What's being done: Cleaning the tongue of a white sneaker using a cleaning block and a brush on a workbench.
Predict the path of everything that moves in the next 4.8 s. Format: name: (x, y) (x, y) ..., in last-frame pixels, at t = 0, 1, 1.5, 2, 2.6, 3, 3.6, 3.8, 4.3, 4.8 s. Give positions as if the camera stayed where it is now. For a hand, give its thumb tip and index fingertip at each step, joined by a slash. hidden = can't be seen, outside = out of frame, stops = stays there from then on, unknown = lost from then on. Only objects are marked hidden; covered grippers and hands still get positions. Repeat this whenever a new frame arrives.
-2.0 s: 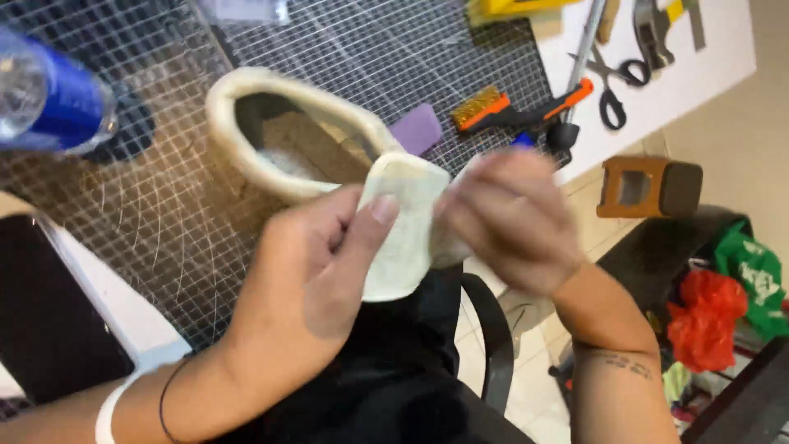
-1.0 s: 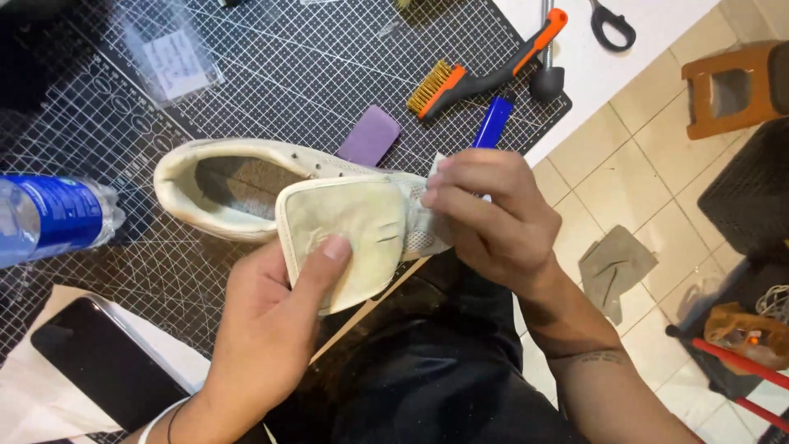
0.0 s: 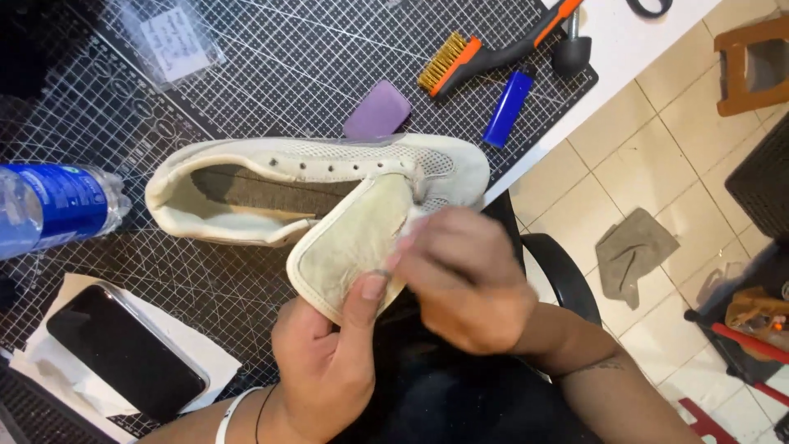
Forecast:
white sneaker: (320, 197) (293, 192) (289, 193) (283, 198) (287, 189) (281, 200) (229, 220) (229, 218) (221, 217) (220, 215)
small white cleaning block: (409, 227) (375, 273) (381, 261) (374, 268) (371, 271) (390, 279) (357, 246) (365, 231) (386, 225) (380, 252)
left hand: (372, 287)/(375, 260) (310, 273)/(363, 216) (307, 281)/(345, 196) (302, 280)/(346, 198) (300, 270)/(353, 208) (309, 268)/(355, 193) (303, 291)/(331, 280) (303, 288)/(342, 260) (298, 294)/(342, 273) (292, 291)/(333, 264)
right hand: (429, 266)/(399, 251) (374, 340)/(358, 309) (381, 313)/(368, 288) (374, 319)/(363, 293) (373, 320)/(356, 295) (394, 310)/(379, 297) (360, 271)/(337, 290) (376, 255)/(344, 269) (390, 243)/(369, 264) (372, 265)/(358, 287)

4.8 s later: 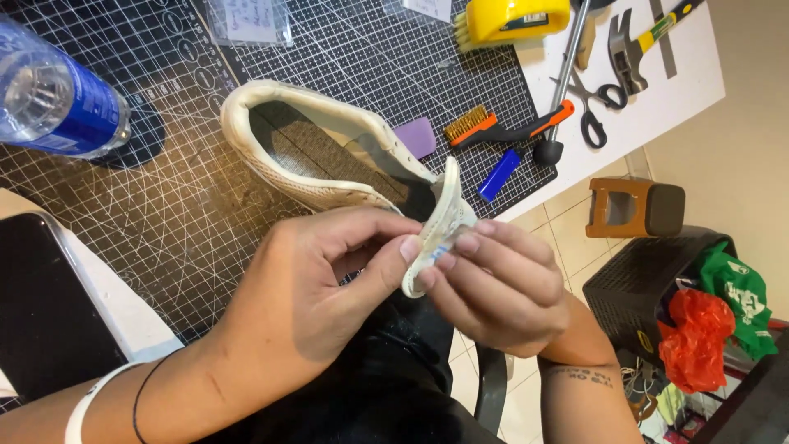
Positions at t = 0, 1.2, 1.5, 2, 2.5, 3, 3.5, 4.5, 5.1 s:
white sneaker: (360, 166) (358, 164) (358, 162) (355, 167) (351, 172) (343, 169) (342, 172) (339, 169) (337, 166)
small white cleaning block: (451, 243) (461, 231) (468, 223) (484, 227) (476, 232) (463, 248) (504, 217) (464, 213) (441, 241)
left hand: (419, 246)/(439, 236) (416, 244)/(433, 236) (416, 246)/(434, 239) (423, 258)/(432, 259) (421, 257)/(427, 263) (414, 261)/(421, 271) (408, 254)/(419, 262) (406, 246)/(421, 252) (407, 250)/(412, 264)
right hand: (432, 255)/(430, 267) (442, 245)/(439, 253) (436, 254)/(445, 256) (443, 259)/(460, 264) (446, 262)/(455, 259) (444, 272)/(457, 266) (482, 236)/(469, 251) (430, 250)/(434, 252) (423, 282)/(416, 284)

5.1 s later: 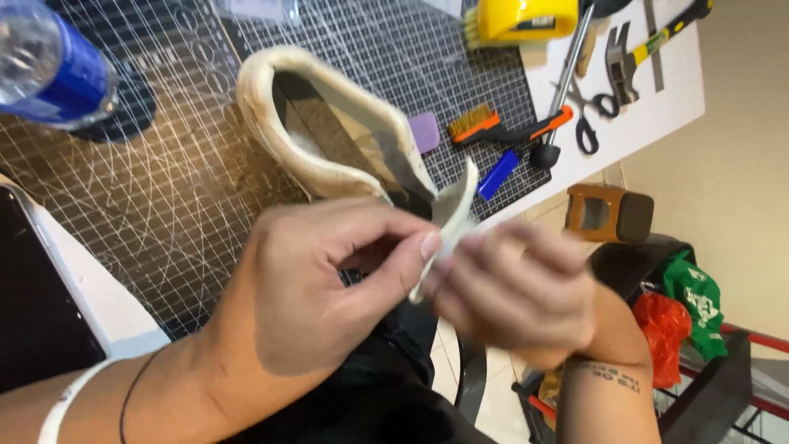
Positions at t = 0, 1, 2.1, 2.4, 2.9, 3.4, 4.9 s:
white sneaker: (362, 153) (362, 156) (404, 173) (423, 177) (416, 202) (426, 195) (394, 184)
small white cleaning block: (456, 237) (470, 220) (574, 187) (499, 271) (588, 165) (556, 257) (530, 245)
left hand: (431, 244)/(434, 258) (426, 246)/(428, 265) (427, 241)/(436, 238) (461, 246)/(437, 256) (481, 327)/(466, 308) (500, 289)/(490, 280) (485, 271)/(462, 291)
right hand: (435, 278)/(429, 279) (437, 264)/(435, 267) (575, 211)/(547, 205) (510, 310)/(497, 294) (591, 180)/(583, 179) (560, 278)/(548, 268) (526, 264)/(515, 258)

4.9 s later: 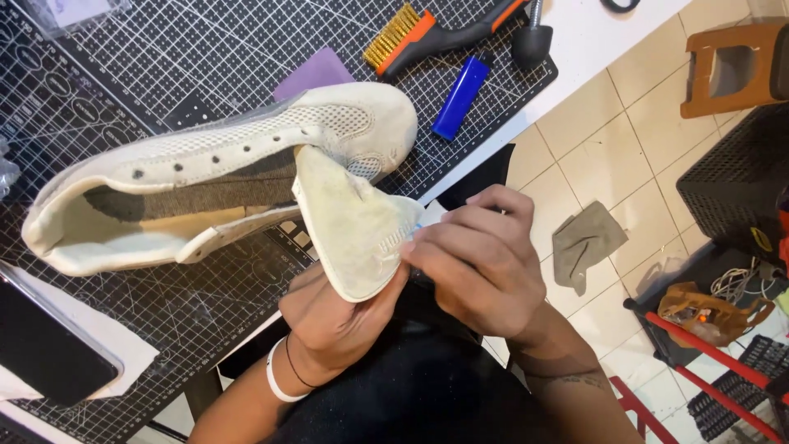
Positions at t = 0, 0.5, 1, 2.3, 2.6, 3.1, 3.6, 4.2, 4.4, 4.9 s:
white sneaker: (240, 179) (239, 174) (241, 176) (242, 171) (245, 170) (242, 173) (241, 175) (173, 197) (189, 200) (130, 216)
small white cleaning block: (428, 220) (420, 217) (432, 203) (437, 220) (426, 237) (432, 227) (428, 233) (284, 262) (303, 208) (241, 188)
left hand: (403, 251)/(377, 280) (393, 243)/(373, 268) (399, 246)/(373, 268) (401, 246)/(372, 262) (407, 251)/(375, 266) (402, 257)/(369, 277) (404, 259)/(361, 264) (227, 271)/(256, 217) (210, 268)/(268, 210) (147, 281)/(244, 277)
right hand: (421, 249)/(407, 242) (424, 246)/(403, 234) (434, 241)/(410, 229) (433, 253)/(410, 247) (433, 260)/(403, 264) (432, 264)/(405, 253) (432, 263)/(410, 261) (299, 290)/(286, 279) (321, 246)/(310, 235) (210, 262)/(219, 266)

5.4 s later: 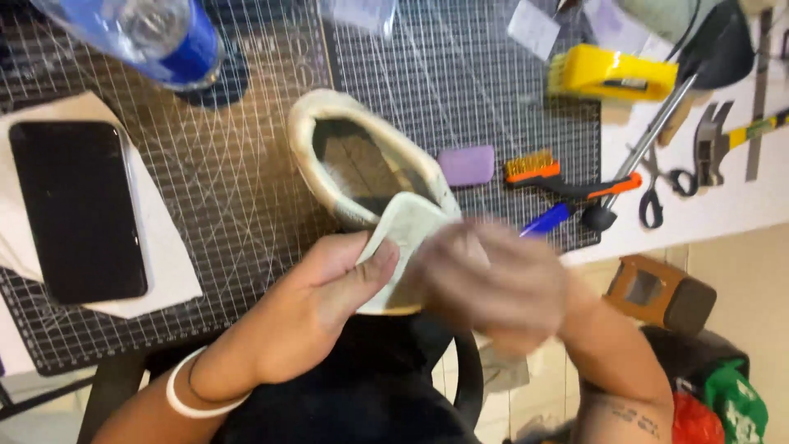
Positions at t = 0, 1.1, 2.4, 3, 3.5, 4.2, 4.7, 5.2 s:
white sneaker: (382, 191) (429, 214) (396, 205) (392, 189) stops
left hand: (396, 243)/(406, 289) (444, 334)/(417, 253) (452, 226)/(436, 226) (450, 216)/(439, 221) (454, 216)/(442, 217) (454, 211)/(435, 223) (454, 211)/(440, 218) (461, 213)/(445, 211)
right hand: (420, 274)/(430, 259) (563, 240)/(553, 242) (463, 325)/(442, 304) (451, 284)/(448, 277) (447, 272)/(457, 267) (472, 312)/(457, 299) (470, 312)/(461, 286) (480, 283)/(476, 261)

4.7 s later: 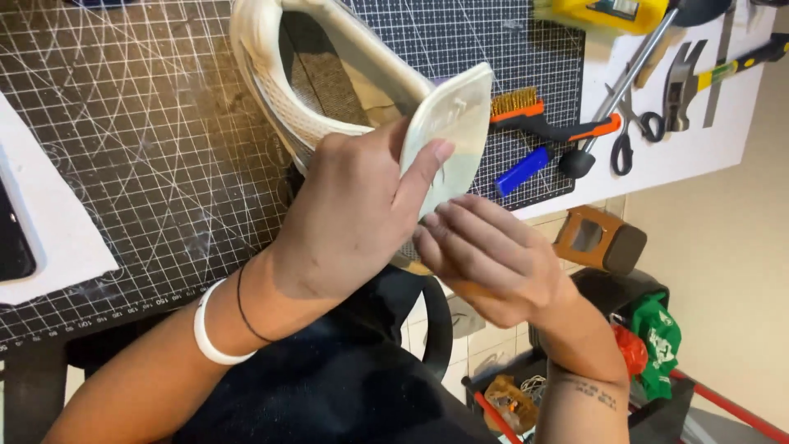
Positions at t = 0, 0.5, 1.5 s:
white sneaker: (367, 113) (367, 110) (466, 170)
left hand: (447, 144)/(426, 156) (458, 144)/(433, 146) (471, 183)/(460, 173)
right hand: (465, 266)/(451, 237) (471, 233)/(467, 208) (423, 241)/(425, 206)

